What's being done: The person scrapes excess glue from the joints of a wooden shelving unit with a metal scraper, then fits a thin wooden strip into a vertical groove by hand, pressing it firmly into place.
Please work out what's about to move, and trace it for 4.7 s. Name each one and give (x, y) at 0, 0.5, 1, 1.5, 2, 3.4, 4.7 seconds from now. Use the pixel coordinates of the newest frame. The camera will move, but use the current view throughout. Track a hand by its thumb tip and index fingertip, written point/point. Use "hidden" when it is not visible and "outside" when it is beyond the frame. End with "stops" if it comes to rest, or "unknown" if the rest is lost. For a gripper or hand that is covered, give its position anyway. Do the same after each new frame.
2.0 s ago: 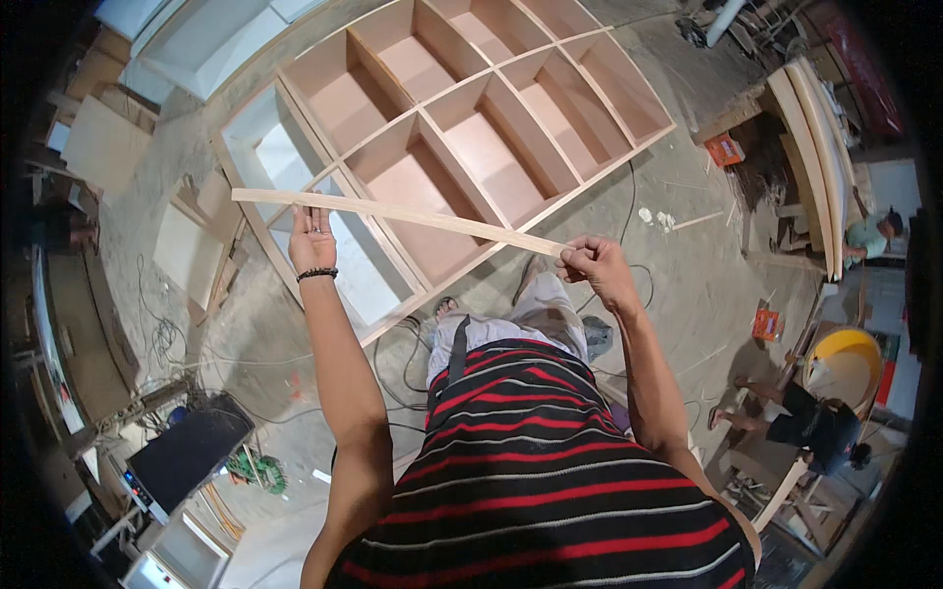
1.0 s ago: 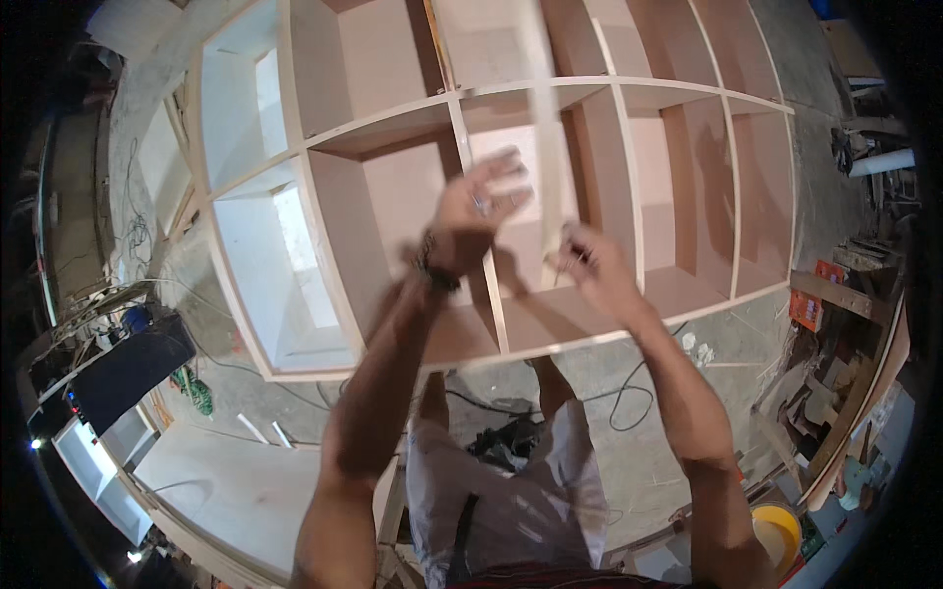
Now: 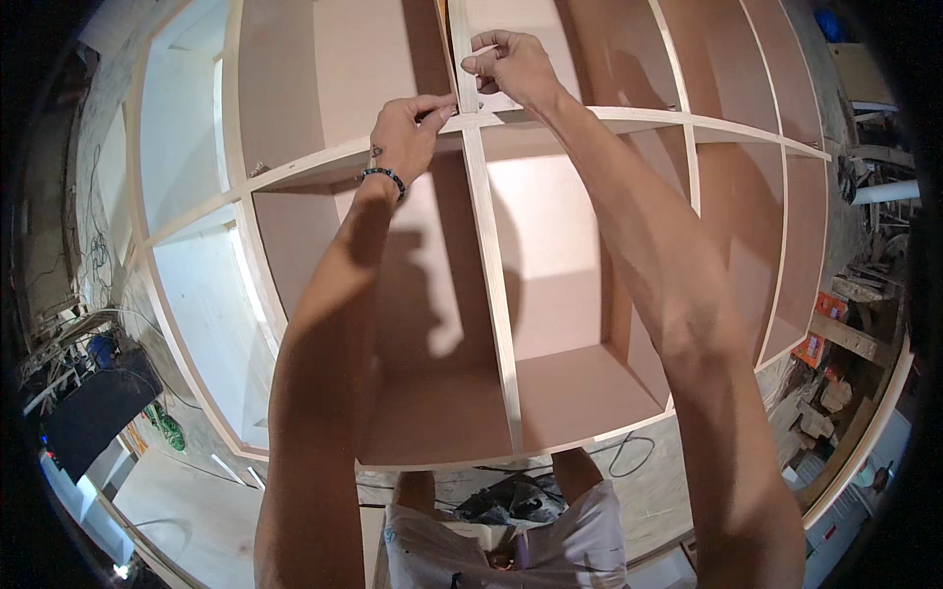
left hand: (446, 110)/(449, 99) (443, 121)/(453, 106) (445, 126)/(458, 108) (445, 129)/(456, 110) (466, 124)/(459, 116) (455, 105)/(448, 92) (462, 106)/(453, 91)

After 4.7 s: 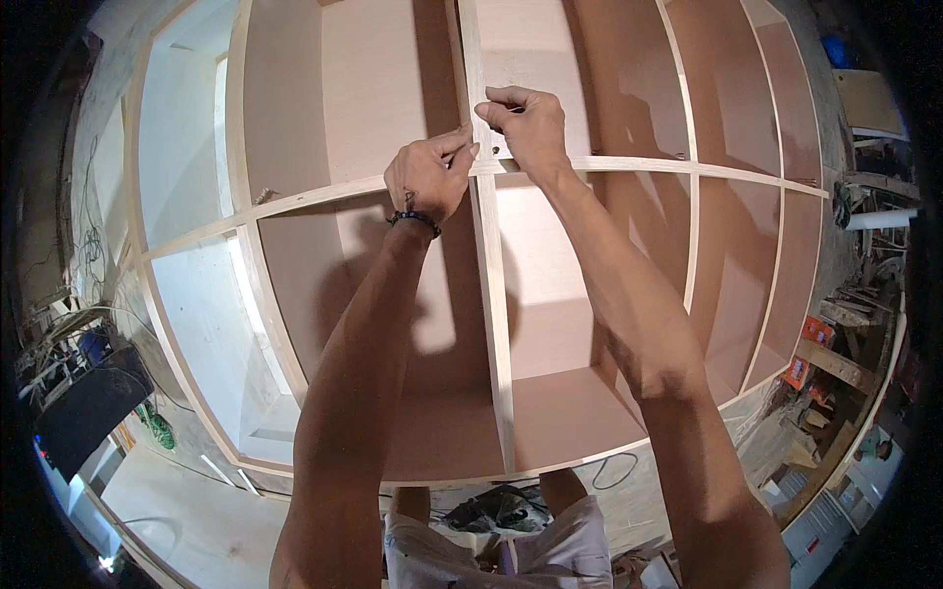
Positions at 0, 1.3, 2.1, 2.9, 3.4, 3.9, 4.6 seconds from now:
small metal scraper: hidden hidden hidden hidden hidden (493, 133) (485, 107)
left hand: (475, 146)/(466, 128) (492, 141)/(462, 113) (482, 134)/(459, 109) (483, 135)/(462, 112) (477, 131)/(457, 108) (481, 136)/(458, 115) (485, 137)/(465, 111)
right hand: (481, 107)/(487, 97) (482, 106)/(485, 107) (478, 110)/(485, 107) (479, 110)/(484, 109) (479, 109)/(484, 111) (479, 112)/(484, 117) (478, 62)/(481, 63)

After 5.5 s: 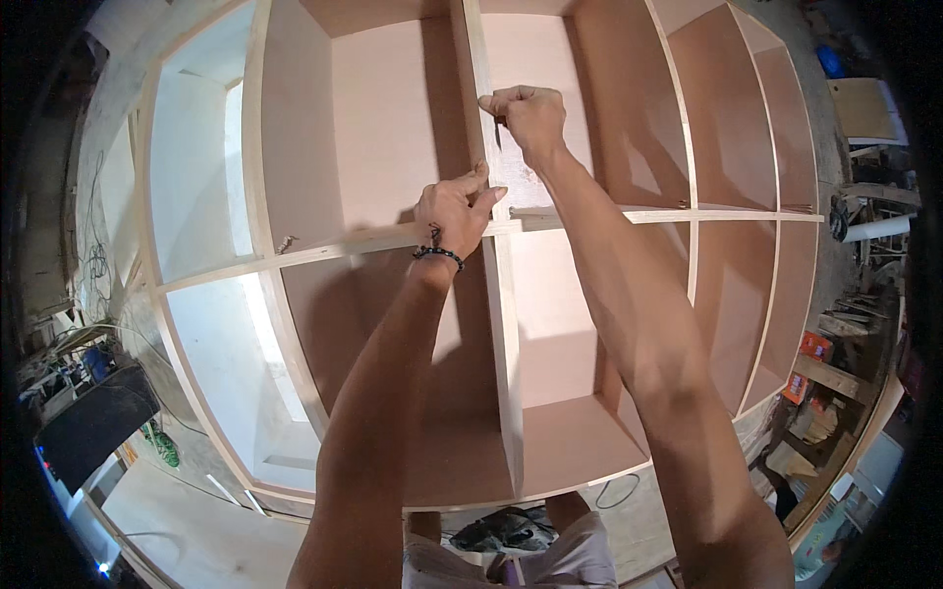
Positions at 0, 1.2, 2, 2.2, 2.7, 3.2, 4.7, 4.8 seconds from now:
short wooden edging strip: (482, 85) (480, 89) (480, 110) (483, 116) (461, 65) stops
left hand: (502, 190)/(483, 166) (499, 197)/(484, 171) (471, 165)/(475, 171) (471, 157)/(474, 162) (371, 387)/(352, 361) (290, 584)/(291, 586) outside outside
right hand: (483, 100)/(492, 103) (466, 58)/(485, 53) (486, 164)/(498, 169) (493, 204)/(506, 206) (603, 547)/(607, 543) (614, 524)/(616, 516) (241, 568)/(239, 559) (228, 560)/(227, 552)

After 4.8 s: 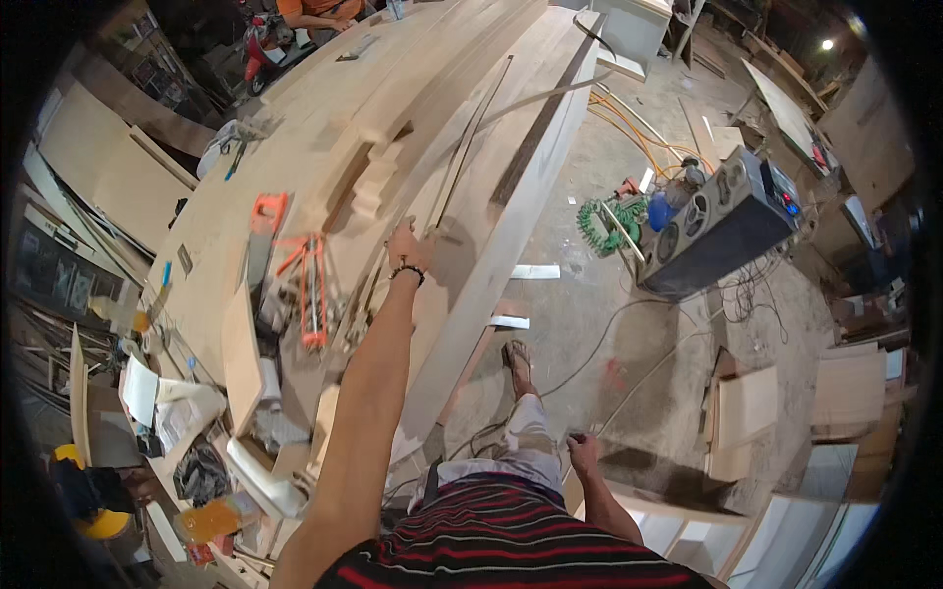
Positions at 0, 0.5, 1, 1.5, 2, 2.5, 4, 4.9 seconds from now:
long flexible edging strip: (471, 135) (474, 99) (166, 15) hidden hidden hidden hidden hidden
long flexible edging strip: (508, 110) (528, 41) (239, 50) hidden hidden hidden hidden hidden
left hand: (435, 232)/(410, 218) (433, 188)/(416, 185) (93, 196)/(68, 184) unknown
right hand: (572, 435)/(574, 432) (599, 349)/(599, 349) (452, 175)/(440, 171) unknown

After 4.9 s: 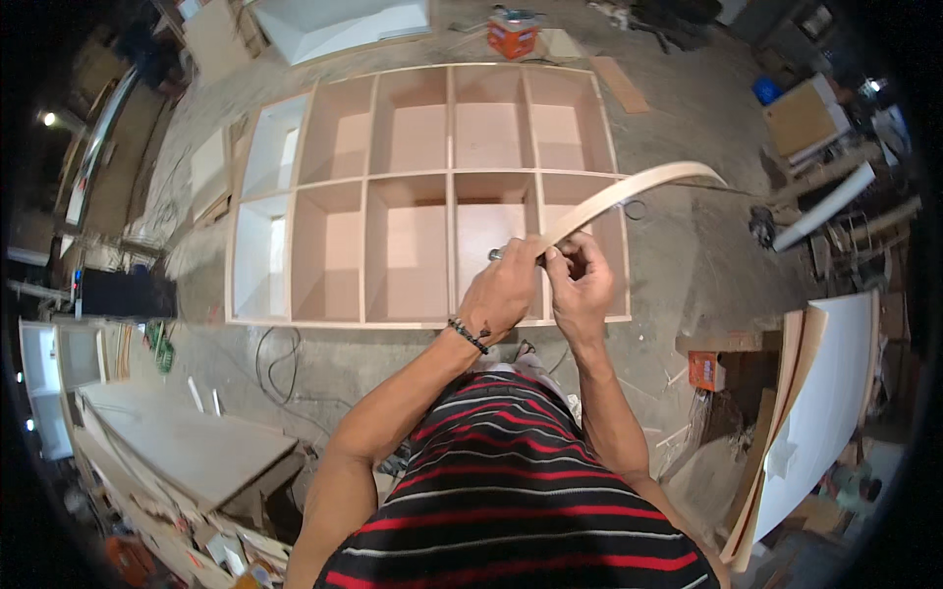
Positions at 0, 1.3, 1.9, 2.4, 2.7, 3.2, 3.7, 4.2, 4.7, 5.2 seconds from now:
long flexible edging strip: (551, 253) (642, 223) (671, 321) (689, 193) (642, 216) (650, 192) (687, 241) (729, 318) (674, 312) (679, 181)
long flexible edging strip: (597, 203) (630, 189) (498, 263) (630, 103) (647, 63) (638, 1) outside (157, 168) (230, 199) (257, 236)
left hand: (523, 274)/(531, 235) (564, 224)/(559, 211) (466, 311)/(462, 307) (582, 181)/(571, 166) (652, 122)/(629, 111) (669, 45)/(665, 47) (518, 16)/(521, 20) (169, 162)/(188, 152) (248, 243)/(271, 244) (277, 275)/(298, 279)
right hand: (549, 250)/(553, 235) (605, 196)/(601, 194) (703, 287)/(696, 287) (603, 270)/(594, 254) (592, 203)/(582, 189) (641, 133)/(625, 137) (715, 158)/(704, 158) (723, 255)/(711, 257) (682, 272)/(677, 263) (662, 204)/(662, 197)

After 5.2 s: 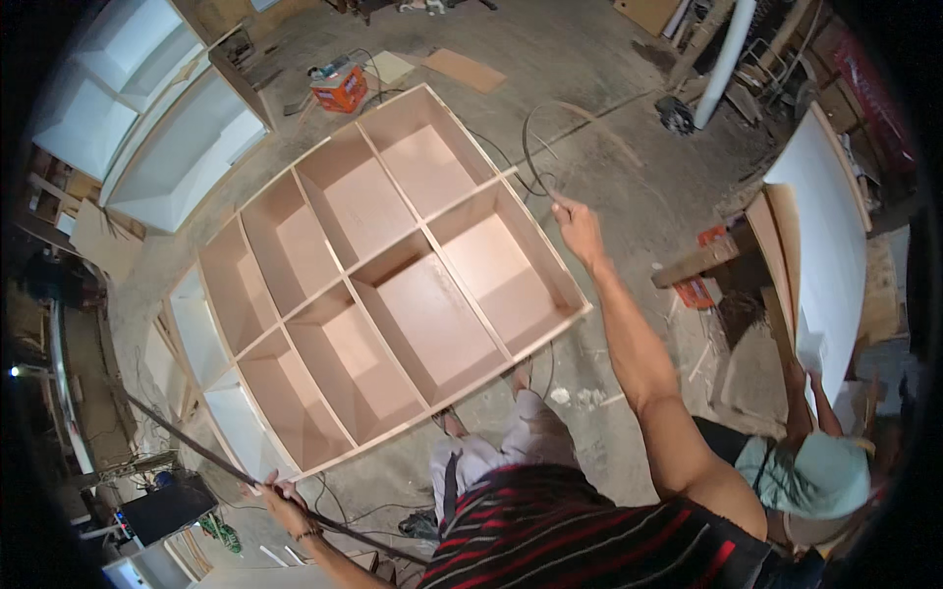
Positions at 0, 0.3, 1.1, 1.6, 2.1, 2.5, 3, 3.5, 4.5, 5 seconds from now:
long flexible edging strip: (551, 196) (521, 163) (505, 174) (516, 205) stops
long flexible edging strip: (221, 462) (272, 491) (302, 495) (294, 471) (247, 416) (99, 452) (201, 457) (222, 464) (280, 457) (286, 458)
left hand: (255, 484)/(273, 473) (303, 504)/(321, 499) (367, 534)/(376, 529) (331, 506)/(346, 508) (264, 449)/(282, 435) (93, 473)/(93, 411) (170, 448)/(167, 418) (195, 434)/(197, 426) (184, 420)/(184, 411) (178, 421)/(178, 412)
right hand: (555, 207)/(553, 196) (534, 201)/(533, 187) (525, 235)/(528, 217) (531, 275)/(532, 256) (456, 437)/(456, 415) (321, 509)/(306, 472) (465, 464)/(459, 455) (497, 453)/(490, 447) (543, 405)/(505, 433) (540, 405)/(495, 439)

